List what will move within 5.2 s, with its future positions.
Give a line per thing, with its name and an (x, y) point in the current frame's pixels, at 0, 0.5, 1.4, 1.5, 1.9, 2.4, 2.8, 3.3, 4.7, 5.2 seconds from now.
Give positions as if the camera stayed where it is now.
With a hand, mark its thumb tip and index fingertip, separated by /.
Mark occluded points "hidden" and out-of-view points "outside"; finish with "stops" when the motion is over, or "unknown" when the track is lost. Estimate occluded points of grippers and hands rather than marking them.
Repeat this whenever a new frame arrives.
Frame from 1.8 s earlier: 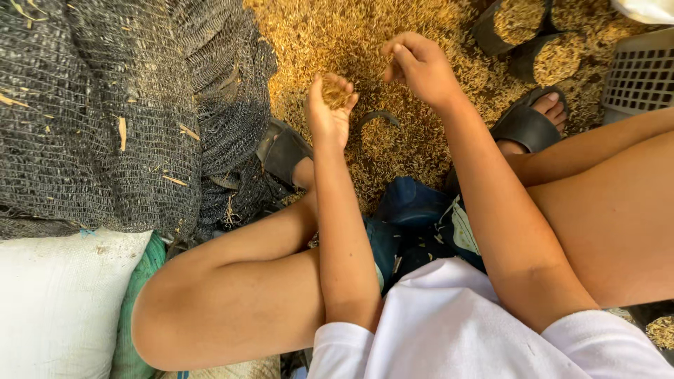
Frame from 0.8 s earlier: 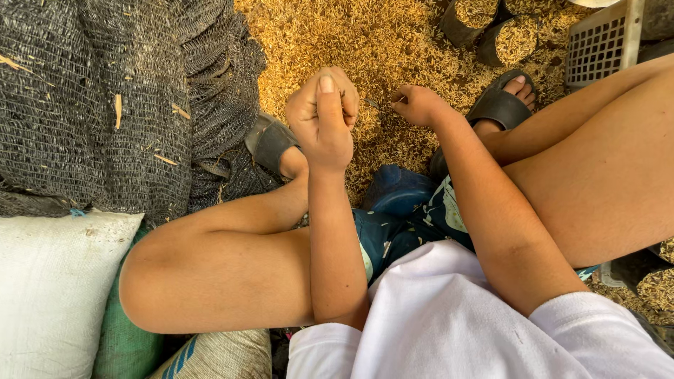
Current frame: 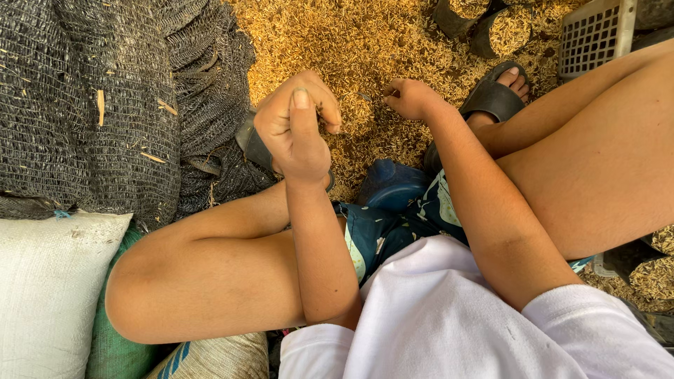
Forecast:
black plastic planting bag: (371, 109) (373, 111) (360, 111) (358, 111) (352, 111) (349, 117) (354, 127) (363, 116) hidden hidden
left hand: (302, 86)/(333, 118) (324, 83)/(356, 114) (285, 119)/(297, 19) (283, 131)/(284, 18) (279, 86)/(307, 37) (327, 107)/(326, 109) (323, 107)/(326, 105) (335, 112)/(327, 115) (296, 45)/(308, 31) (293, 66)/(326, 76)
right hand: (387, 102)/(388, 94) (386, 102)/(387, 95) (382, 104)/(385, 94) (376, 108)/(377, 96) (358, 103)/(353, 95) (366, 118)/(360, 107) (470, 33)/(461, 33) (406, 98)/(418, 102) outside/(353, 8) (364, 20)/(352, 56)

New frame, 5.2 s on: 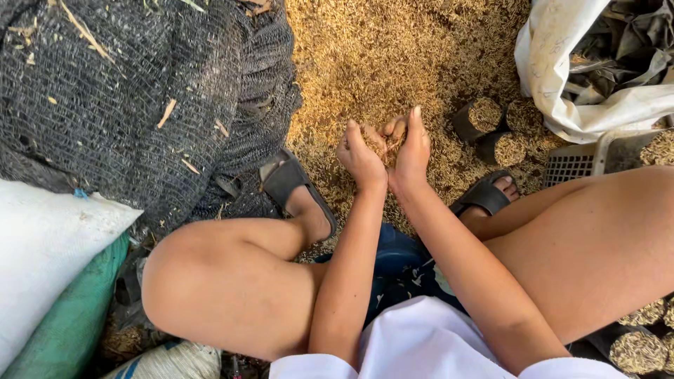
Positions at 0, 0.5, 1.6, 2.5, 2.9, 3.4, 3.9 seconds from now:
black plastic planting bag: hidden hidden hidden hidden (376, 161) (347, 177) (359, 170)
left hand: (349, 123)/(373, 140) (353, 132)/(371, 152) (348, 150)/(370, 157) (327, 163)/(362, 132) (345, 134)/(337, 125) (326, 169)/(324, 171) (335, 171)/(334, 170)
right hand: (420, 109)/(400, 132) (437, 105)/(418, 139) (410, 125)/(401, 148) (434, 123)/(393, 119) (403, 127)/(396, 111) (350, 195)/(343, 167) (399, 173)/(398, 165)

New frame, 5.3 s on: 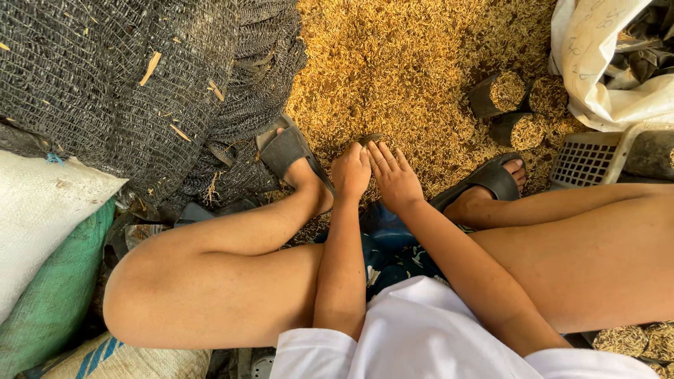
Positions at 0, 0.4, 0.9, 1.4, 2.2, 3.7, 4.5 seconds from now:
black plastic planting bag: (370, 146) (377, 150) (385, 155) (357, 161) (396, 165) (494, 162) (490, 158)
left hand: (364, 147)/(361, 153) (340, 151)/(345, 159) (392, 150)/(376, 136) (347, 149)/(346, 152) (390, 149)/(387, 139) (517, 266)/(570, 239) (557, 221)/(583, 237)
right hand: (381, 180)/(368, 149) (375, 186)/(356, 161) (401, 207)/(393, 178) (354, 173)/(365, 136) (399, 173)/(419, 153) (502, 171)/(513, 185) (647, 73)/(651, 78)

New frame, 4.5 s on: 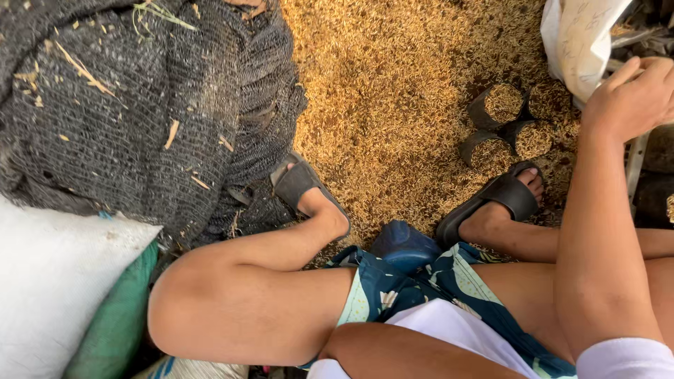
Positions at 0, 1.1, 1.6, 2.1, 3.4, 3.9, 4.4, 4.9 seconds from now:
crumpled grey-black plastic planting bag: hidden (515, 114) (653, 61) (635, 70) stops
black plastic planting bag: hidden hidden hidden hidden (408, 150) (393, 163) (394, 160) (384, 173)
left hand: (517, 236)/(553, 247) (448, 148)/(455, 138) (398, 162)/(402, 154) (408, 183)/(401, 173) (376, 158)/(379, 159) (381, 161)/(377, 157) (374, 168)/(379, 170) (373, 177)/(374, 158)
right hand: (628, 71)/(633, 75) (590, 128)/(573, 129) (634, 88)/(667, 78) outside (454, 120)/(482, 93) (400, 161)/(409, 144) (410, 165)/(416, 153) (411, 170)/(430, 164)

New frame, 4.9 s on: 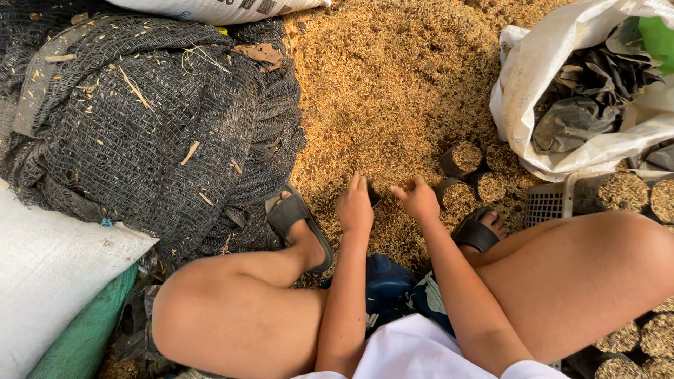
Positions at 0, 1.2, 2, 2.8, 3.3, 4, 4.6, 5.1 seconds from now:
black plastic planting bag: (371, 194) (344, 177) (367, 191) (354, 183) (343, 178) (382, 194) (367, 191) (345, 184)
left hand: (361, 197)/(363, 180) (340, 186)/(337, 166) (364, 197)/(359, 188) (340, 185)/(343, 178) (341, 187)/(335, 174) (370, 204)/(377, 185) (362, 205)/(362, 180) (340, 196)/(330, 173)
right hand: (394, 195)/(410, 191) (367, 202)/(362, 180) (374, 172)/(369, 167) (379, 176)/(398, 157) (379, 202)/(377, 186) (405, 185)/(406, 184) (370, 207)/(366, 201) (411, 142)/(423, 124)

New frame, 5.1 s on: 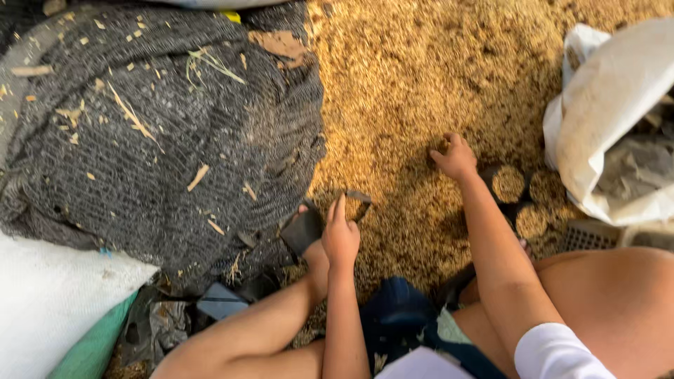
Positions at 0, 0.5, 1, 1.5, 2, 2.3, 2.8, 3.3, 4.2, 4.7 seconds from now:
black plastic planting bag: (355, 206) (350, 209) (368, 211) (377, 215) (379, 221) (376, 216) (374, 208) (369, 207) stops
left hand: (348, 219)/(340, 193) (343, 218)/(334, 196) (359, 227)/(351, 199) (368, 228)/(364, 202) (366, 235)/(363, 207) (366, 234)/(364, 208) (359, 213)/(359, 202) (356, 209)/(352, 211) (370, 243)/(337, 225) (380, 248)/(357, 228)
right hand: (432, 155)/(448, 135) (387, 144)/(401, 111) (381, 240)/(380, 213) (376, 215)/(376, 201) (379, 240)/(405, 209) (401, 224)/(410, 216) (381, 222)/(383, 196) (374, 258)/(362, 214) (404, 236)/(410, 234) (376, 230)/(390, 215)

